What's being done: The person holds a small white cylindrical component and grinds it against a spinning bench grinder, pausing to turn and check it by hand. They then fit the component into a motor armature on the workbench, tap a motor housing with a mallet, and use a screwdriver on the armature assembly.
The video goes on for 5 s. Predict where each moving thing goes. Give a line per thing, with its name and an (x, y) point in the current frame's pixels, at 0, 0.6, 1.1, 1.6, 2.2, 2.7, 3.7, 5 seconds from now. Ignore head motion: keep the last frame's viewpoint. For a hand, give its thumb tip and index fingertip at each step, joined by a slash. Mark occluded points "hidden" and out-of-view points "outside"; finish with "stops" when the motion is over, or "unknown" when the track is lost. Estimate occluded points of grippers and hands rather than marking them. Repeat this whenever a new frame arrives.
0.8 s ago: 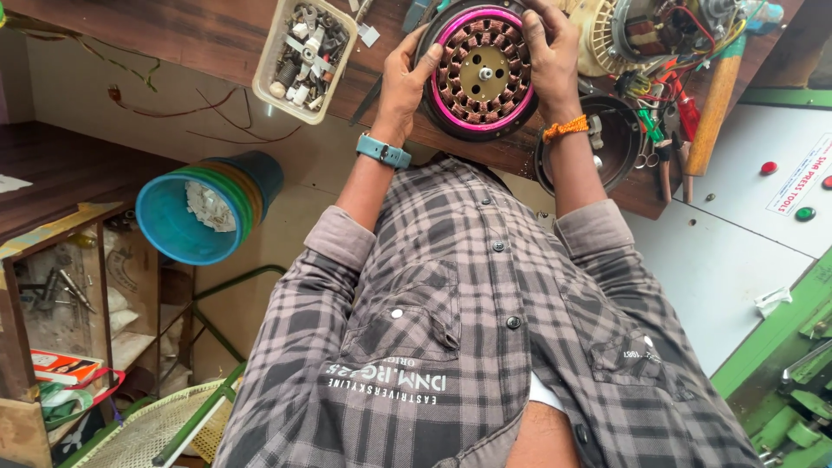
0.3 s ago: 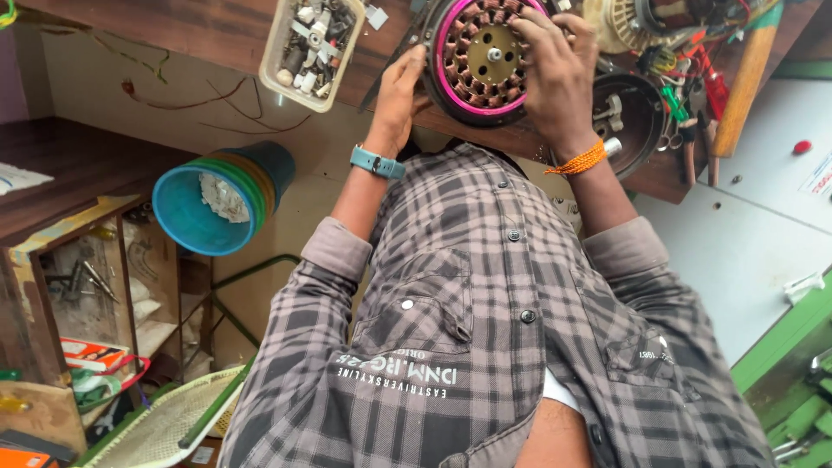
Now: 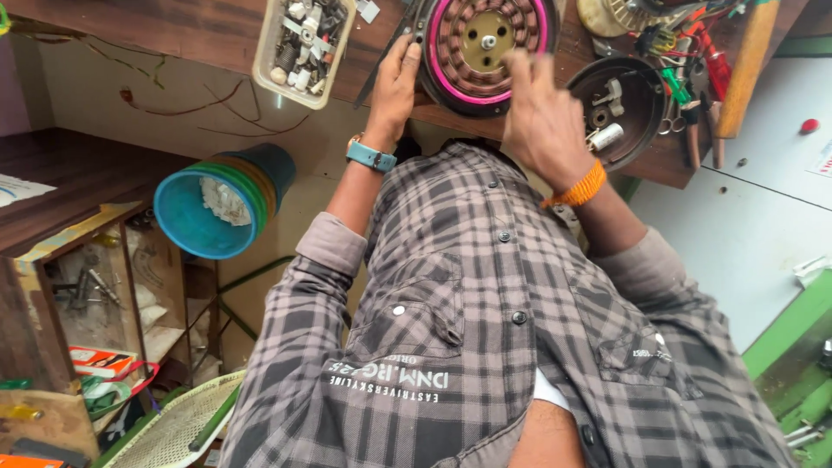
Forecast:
round motor assembly with copper coils and pink ring: (487, 43) (478, 40) (477, 36) (465, 38) (468, 39) (473, 40) stops
green-handled screwdriver: (672, 81) (672, 81) (676, 76) (601, 107) (563, 96) (556, 87) (574, 96) (560, 100)
left hand: (417, 39)/(425, 29) (425, 55)/(426, 45) (450, 62)/(416, 34) (430, 50)/(413, 40) (428, 46)/(416, 54) (432, 49)/(419, 49) (433, 22)/outside (446, 24)/outside
right hand: (516, 104)/(503, 50) (700, 91)/(704, 76) (666, 74)/(684, 59) (602, 116)/(614, 100) (557, 93)/(561, 83) (542, 89)/(555, 79) (576, 89)/(577, 78) (552, 98)/(552, 85)

